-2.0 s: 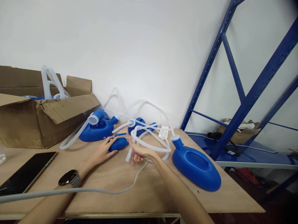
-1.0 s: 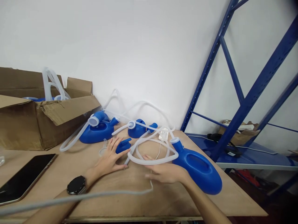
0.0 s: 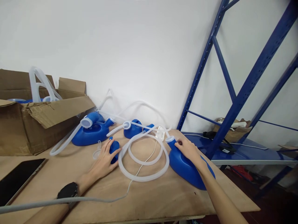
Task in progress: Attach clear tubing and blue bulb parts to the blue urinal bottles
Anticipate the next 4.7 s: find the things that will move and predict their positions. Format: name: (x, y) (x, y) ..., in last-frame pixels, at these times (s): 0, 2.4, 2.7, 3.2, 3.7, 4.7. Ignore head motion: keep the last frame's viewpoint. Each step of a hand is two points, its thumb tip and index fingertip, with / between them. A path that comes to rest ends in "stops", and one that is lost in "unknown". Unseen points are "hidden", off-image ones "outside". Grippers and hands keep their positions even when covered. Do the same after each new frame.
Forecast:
left hand: (118, 157)/(121, 149) (165, 147)/(171, 138) (165, 146)/(171, 140) (166, 146)/(170, 140) (165, 145)/(170, 142) (167, 146)/(174, 141)
right hand: (176, 142)/(175, 144) (171, 139)/(172, 146) (171, 139)/(177, 148) (172, 137)/(177, 145) (172, 141)/(173, 142) (171, 141)/(177, 144)

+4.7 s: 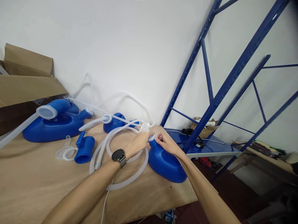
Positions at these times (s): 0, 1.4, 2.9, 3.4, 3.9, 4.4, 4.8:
blue bulb cup with handle: (85, 149) (85, 149) (85, 149) (85, 149) (74, 154) (108, 146) (116, 137)
white plastic ring: (152, 138) (150, 140) (145, 138) (78, 131) (75, 136) (109, 133) (102, 130)
left hand: (149, 142)/(156, 137) (140, 137)/(150, 131) (154, 137)/(143, 140) (88, 129)/(84, 136) (85, 145)/(81, 139) (108, 143)/(114, 138) (101, 134)/(102, 135)
right hand: (154, 137)/(158, 140) (152, 140)/(151, 143) (153, 144)/(151, 141) (155, 130)/(155, 129) (93, 154)/(92, 149) (115, 138)/(116, 132) (124, 133)/(123, 131)

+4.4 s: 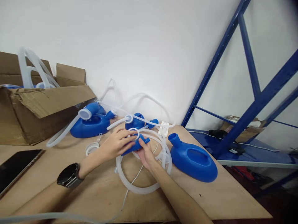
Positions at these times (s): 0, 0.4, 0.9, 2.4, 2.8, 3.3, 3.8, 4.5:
blue bulb cup with handle: (133, 146) (139, 137) (138, 139) (142, 137) (139, 138) (126, 148) (132, 165) (132, 165)
white plastic ring: (134, 133) (127, 131) (127, 139) (130, 137) (128, 138) (115, 149) (122, 167) (122, 167)
white plastic ring: (93, 149) (93, 149) (93, 149) (97, 151) (108, 140) (120, 134) (156, 133) (170, 141)
left hand: (133, 143)/(138, 138) (127, 134)/(127, 135) (130, 143)/(127, 134) (92, 158)/(98, 148) (107, 145)/(113, 138) (124, 138)/(124, 130) (158, 137)/(161, 128) (172, 148)/(172, 145)
right hand: (138, 138)/(138, 133) (146, 134)/(145, 131) (146, 134)/(143, 132) (151, 131)/(148, 130) (148, 133)/(146, 133) (136, 141)/(140, 133) (179, 148)/(182, 141) (174, 154)/(175, 146)

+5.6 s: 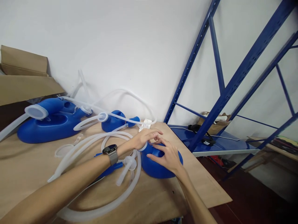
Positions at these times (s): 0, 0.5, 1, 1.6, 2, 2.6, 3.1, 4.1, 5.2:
blue bulb cup with handle: (106, 169) (106, 169) (100, 167) (114, 146) (116, 149) (119, 152) (121, 148) (118, 146) (122, 142)
white plastic ring: (78, 175) (78, 175) (77, 172) (105, 131) (110, 135) (109, 137) (114, 130) stops
white plastic ring: (154, 141) (146, 129) stops
translucent lid with strap: (64, 151) (64, 151) (71, 148) (81, 134) (111, 132) (112, 136) (116, 129) (115, 129) (117, 127)
blue urinal bottle: (161, 159) (164, 152) (162, 150) stops
left hand: (158, 132)/(163, 137) (85, 140)/(86, 139) (76, 149)/(82, 144) (81, 121)/(88, 116) (116, 124)/(122, 126) (119, 131)/(131, 128) (111, 137)/(125, 125) (121, 136)/(114, 133) (114, 142)/(125, 121)
right hand: (148, 153)/(150, 145) (153, 138)/(156, 133) (87, 187)/(82, 159) (111, 137)/(111, 128) (113, 139)/(116, 129) (113, 138)/(115, 135) (123, 130)/(117, 127) (96, 159)/(119, 121) (105, 148)/(124, 120)

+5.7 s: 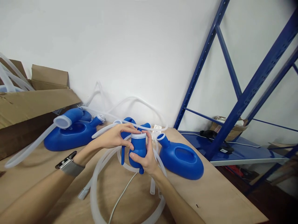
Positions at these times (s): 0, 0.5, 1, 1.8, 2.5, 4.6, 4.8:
blue bulb cup with handle: (138, 151) (135, 145) (135, 148) (137, 155) (140, 157) (143, 149) (143, 149)
white plastic ring: (138, 137) (134, 138) (134, 136) (135, 140) (137, 142) (146, 134) (147, 134)
translucent lid with strap: (138, 135) (134, 135) (133, 134) (135, 138) (136, 140) (146, 132) (147, 132)
left hand: (137, 148)/(143, 136) (137, 146)/(142, 131) (136, 142)/(140, 133) (133, 133)/(141, 132) (133, 148)/(137, 139) (134, 142)/(135, 139) (132, 138)/(136, 140)
right hand: (130, 154)/(141, 132) (128, 151)/(146, 129) (126, 153)/(139, 132) (139, 154)/(141, 131) (142, 150)/(138, 134) (146, 138)/(148, 128) (147, 138)/(150, 129)

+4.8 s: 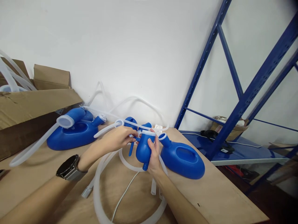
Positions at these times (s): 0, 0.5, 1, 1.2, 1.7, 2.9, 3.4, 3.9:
blue bulb cup with handle: (145, 148) (145, 144) (129, 159) (125, 156) (91, 149) (91, 131) (100, 121) (95, 118)
coiled clear tubing: (130, 180) (130, 180) (130, 180) (130, 180) (130, 180) (134, 177) (133, 167) (135, 161)
white plastic ring: (149, 134) (149, 130) (127, 145) (124, 141) (87, 137) (80, 122) (77, 115) (75, 112)
translucent lid with strap: (149, 132) (149, 129) (127, 142) (124, 139) (85, 135) (78, 120) (74, 115) (71, 112)
left hand: (135, 138)/(138, 139) (134, 143)/(138, 134) (131, 150)/(137, 130) (127, 147)/(133, 132) (92, 137)/(94, 132) (84, 126)/(86, 116) (83, 123)/(93, 106) (84, 117)/(88, 105)
right hand: (149, 137)/(152, 129) (151, 134)/(153, 128) (135, 145)/(133, 133) (134, 145)/(133, 133) (128, 154)/(126, 152) (118, 154)/(119, 154) (125, 132)/(120, 130) (127, 123)/(125, 122)

